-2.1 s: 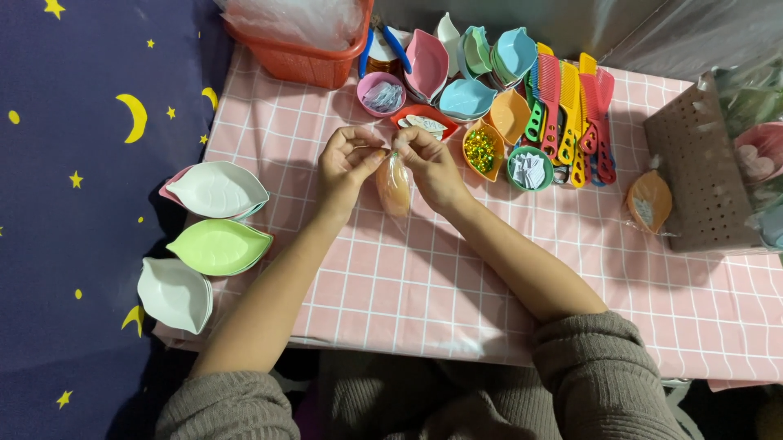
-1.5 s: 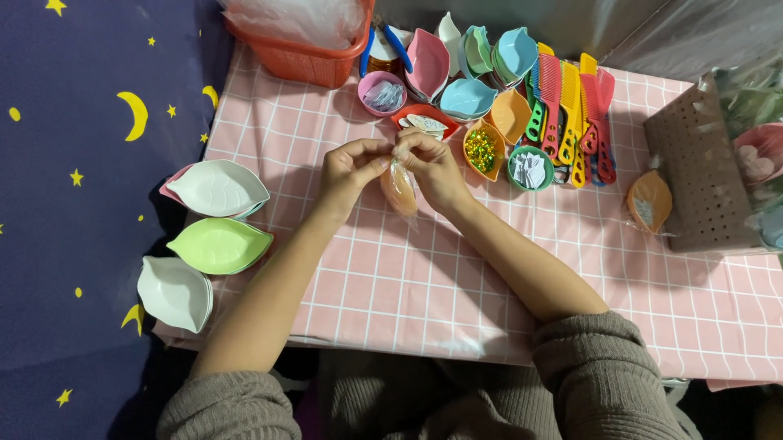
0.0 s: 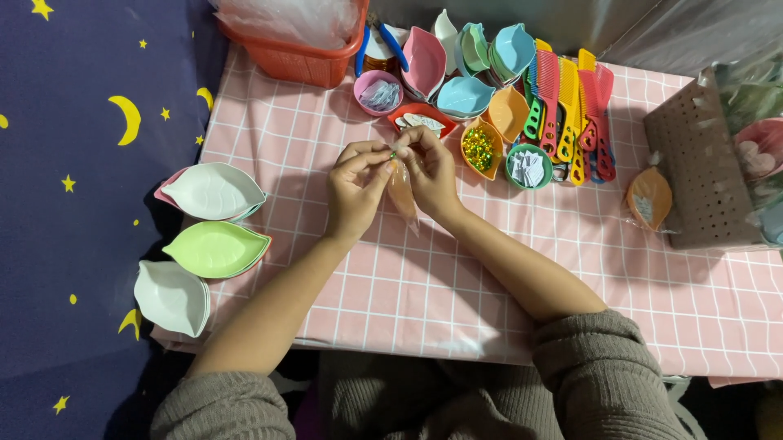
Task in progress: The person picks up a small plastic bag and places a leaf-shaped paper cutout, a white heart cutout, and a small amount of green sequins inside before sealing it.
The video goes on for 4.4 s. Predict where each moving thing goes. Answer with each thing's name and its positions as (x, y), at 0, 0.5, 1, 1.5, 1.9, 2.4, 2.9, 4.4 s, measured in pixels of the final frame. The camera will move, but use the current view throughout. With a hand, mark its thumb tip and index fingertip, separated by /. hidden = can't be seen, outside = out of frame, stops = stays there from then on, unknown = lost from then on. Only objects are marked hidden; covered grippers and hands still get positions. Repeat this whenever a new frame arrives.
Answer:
orange leaf dish wrapped in a clear bag: (401, 193) (397, 201) (392, 207) (398, 212) (381, 191) (388, 194) (387, 192) (648, 272)
left hand: (393, 164)/(392, 159) (385, 155)/(385, 156) (386, 157)/(384, 162) (387, 168)/(383, 163) (376, 152)/(375, 144) (384, 158)/(389, 141) (381, 155)/(379, 132) (369, 150)/(376, 145)
right hand: (397, 147)/(396, 147) (390, 153)/(391, 153) (388, 161)/(391, 162) (383, 169)/(384, 169) (383, 151)/(386, 146) (395, 148)/(403, 99) (388, 150)/(390, 140) (664, 237)/(670, 217)

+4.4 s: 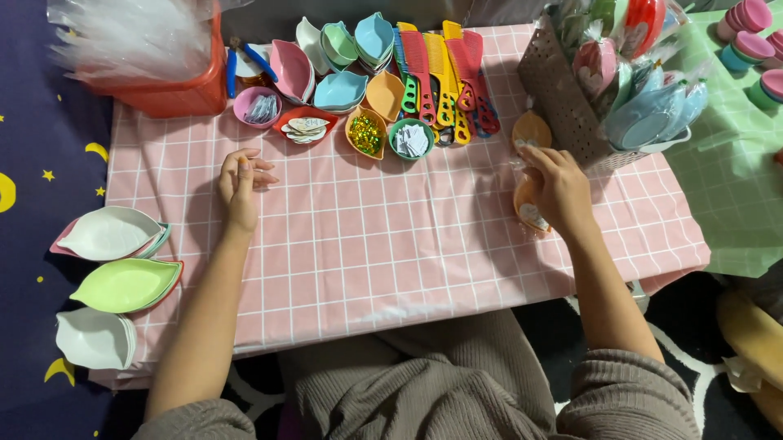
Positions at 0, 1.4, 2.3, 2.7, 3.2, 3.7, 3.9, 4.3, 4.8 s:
orange leaf dish wrapped in a clear bag: (531, 204) (547, 189) stops
small clear plastic bag: hidden hidden hidden hidden (281, 165) (319, 210) (313, 208) (333, 208) (318, 197)
left hand: (241, 159)/(255, 152) (253, 167)/(249, 155) (117, 53)/(123, 58) (52, 44)/(71, 16) (258, 140)/(256, 112) (317, 177)/(301, 157) (306, 171)/(294, 154) (304, 164)/(303, 162) (274, 157)/(259, 134)
right hand: (530, 169)/(527, 150) (314, 193)/(308, 185) (316, 191)/(299, 178) (314, 191)/(299, 178) (316, 179)/(314, 181) (317, 164)/(309, 152) (317, 163)/(313, 152) (324, 150)/(325, 155) (325, 147)/(327, 153)

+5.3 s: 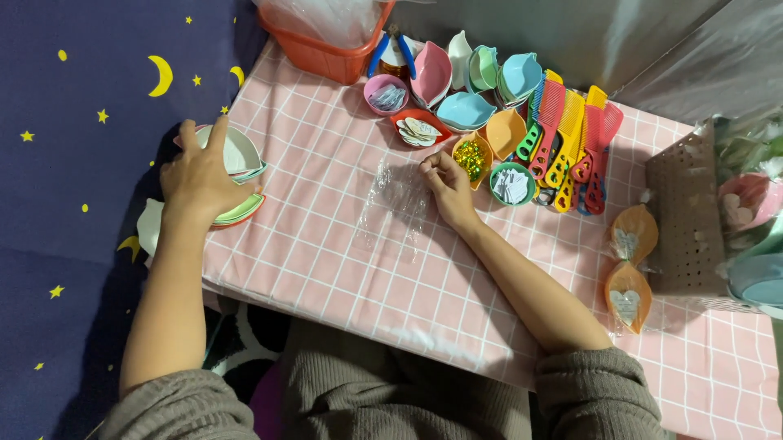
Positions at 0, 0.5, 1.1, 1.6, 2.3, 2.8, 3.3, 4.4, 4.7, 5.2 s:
small clear plastic bag: (395, 208) (393, 213) (392, 219) (393, 223) (393, 223) (396, 227) (396, 229) stops
stack of white, pink and teal leaf dishes: (229, 153) (284, 94) (276, 65) stops
stack of leaf dishes with lime green top: (240, 210) (240, 210) (240, 210) (228, 190) (259, 100) (249, 97) stops
stack of white leaf dishes: (149, 227) (149, 227) (149, 227) (149, 227) (149, 227) (177, 232) (235, 150) (233, 143) stops
single white leaf dish: (149, 226) (149, 226) (149, 226) (149, 226) (149, 226) (173, 229) (234, 147) (291, 107) (383, 125) (384, 150)
left hand: (255, 189)/(223, 121) (305, 123)/(261, 58) (289, 157)/(253, 83) (234, 220)/(229, 168) (257, 133)/(250, 98) (206, 245)/(177, 220) (268, 177)/(241, 150) (314, 133)/(313, 133) (384, 147)/(392, 151) (393, 185)/(393, 183)
right hand: (423, 165)/(423, 168) (416, 167)/(419, 175) (406, 175)/(408, 179) (403, 179)/(406, 182) (403, 181)/(406, 183) (404, 182)/(409, 188) (403, 185)/(408, 187) (405, 182)/(406, 182) stops

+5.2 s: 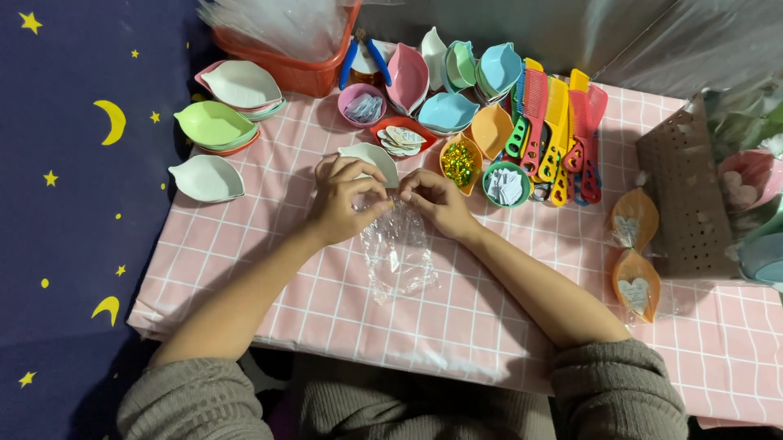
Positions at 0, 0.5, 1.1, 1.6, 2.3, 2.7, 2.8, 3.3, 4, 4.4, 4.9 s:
small clear plastic bag: (398, 247) (382, 240) (381, 254) (385, 259) (380, 259) (389, 249) (394, 246) (399, 243) (371, 226) (376, 219) (367, 211)
single white leaf dish: (369, 164) (369, 164) (369, 164) (369, 164) (385, 188) (398, 196) (412, 188) (394, 157) (386, 165) (379, 184) (367, 179)
left hand: (382, 202)/(381, 199) (377, 200)/(380, 178) (375, 224)/(382, 211) (359, 210)/(351, 217) (358, 203)/(350, 211) (364, 200)/(362, 213) (365, 201)/(365, 213) (373, 206)/(372, 216) (367, 184)/(356, 177) (366, 183)/(354, 168) (359, 176)/(353, 143)
right hand: (399, 195)/(401, 197) (401, 193)/(406, 199) (396, 203)/(401, 213) (402, 198)/(403, 212) (400, 202)/(394, 187) (419, 196)/(406, 159) (436, 192)/(419, 146) (410, 151)/(411, 139) (404, 165)/(400, 119) (391, 161)/(382, 139) (383, 187)/(374, 144)

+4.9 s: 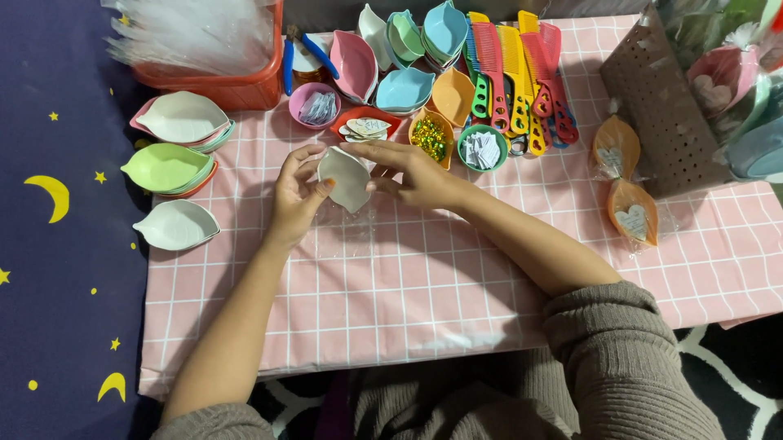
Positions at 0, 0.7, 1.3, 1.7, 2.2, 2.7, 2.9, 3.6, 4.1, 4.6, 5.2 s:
small clear plastic bag: (352, 213) (353, 212) (336, 195) (333, 201) stops
single white leaf dish: (344, 178) (352, 170) (328, 159) (330, 159) (330, 159) (333, 160) (335, 162) (331, 163) (328, 155) (327, 153) (330, 170)
white paper heart tag: hidden hidden hidden hidden hidden (376, 122) (359, 119) (325, 149) (325, 157) (326, 162) (331, 181)
left hand: (334, 179)/(319, 146) (346, 182)/(348, 190) (313, 171)/(319, 170) (314, 168)/(322, 162) (315, 169)/(322, 161) stops
right hand: (362, 185)/(340, 143) (370, 168)/(358, 124) (382, 129)/(372, 109) (381, 134)/(366, 126) (388, 144)/(391, 144) (375, 138)/(386, 139) (383, 117)/(367, 122) (335, 130)/(319, 133) (338, 142)/(331, 143) (336, 145)/(329, 147) (327, 165)/(314, 128)

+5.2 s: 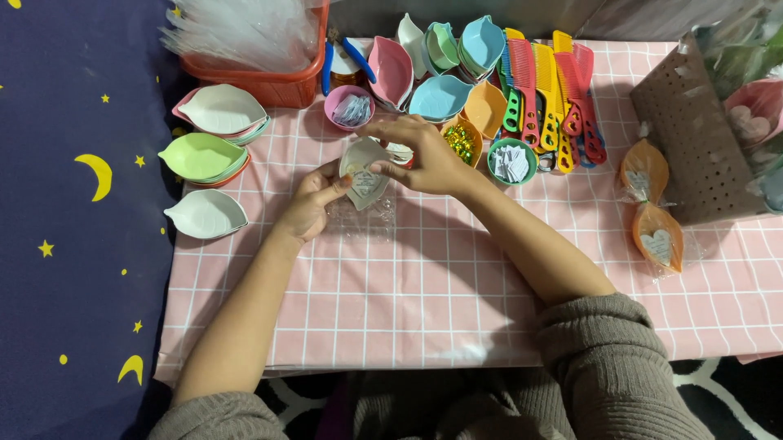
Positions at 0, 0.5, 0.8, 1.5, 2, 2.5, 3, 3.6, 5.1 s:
small clear plastic bag: (362, 205) (362, 201) (359, 202) (366, 190) (361, 190) (367, 207) (369, 219) (382, 225) (373, 207)
single white leaf dish: (365, 172) (362, 193) (359, 207) (368, 198) (361, 195) (368, 209) (369, 221) (388, 228) (375, 212)
white paper heart tag: (365, 183) (362, 202) (360, 217) (367, 205) (360, 201) (369, 216) hidden hidden hidden
left hand: (352, 174)/(356, 162) (349, 170)/(356, 161) (349, 168)/(356, 150) (350, 167)/(360, 166) (349, 166)/(352, 153) (356, 171)/(356, 167) (360, 177)/(365, 175) (354, 173)/(354, 175) (359, 179)/(365, 174)
right hand: (366, 167)/(357, 130) (365, 174)/(354, 151) (360, 171)/(358, 162) (376, 137)/(382, 113) (362, 152)/(357, 155) (366, 157)/(364, 172) (364, 171)/(365, 181) (362, 179)/(367, 184) (361, 170)/(342, 163)

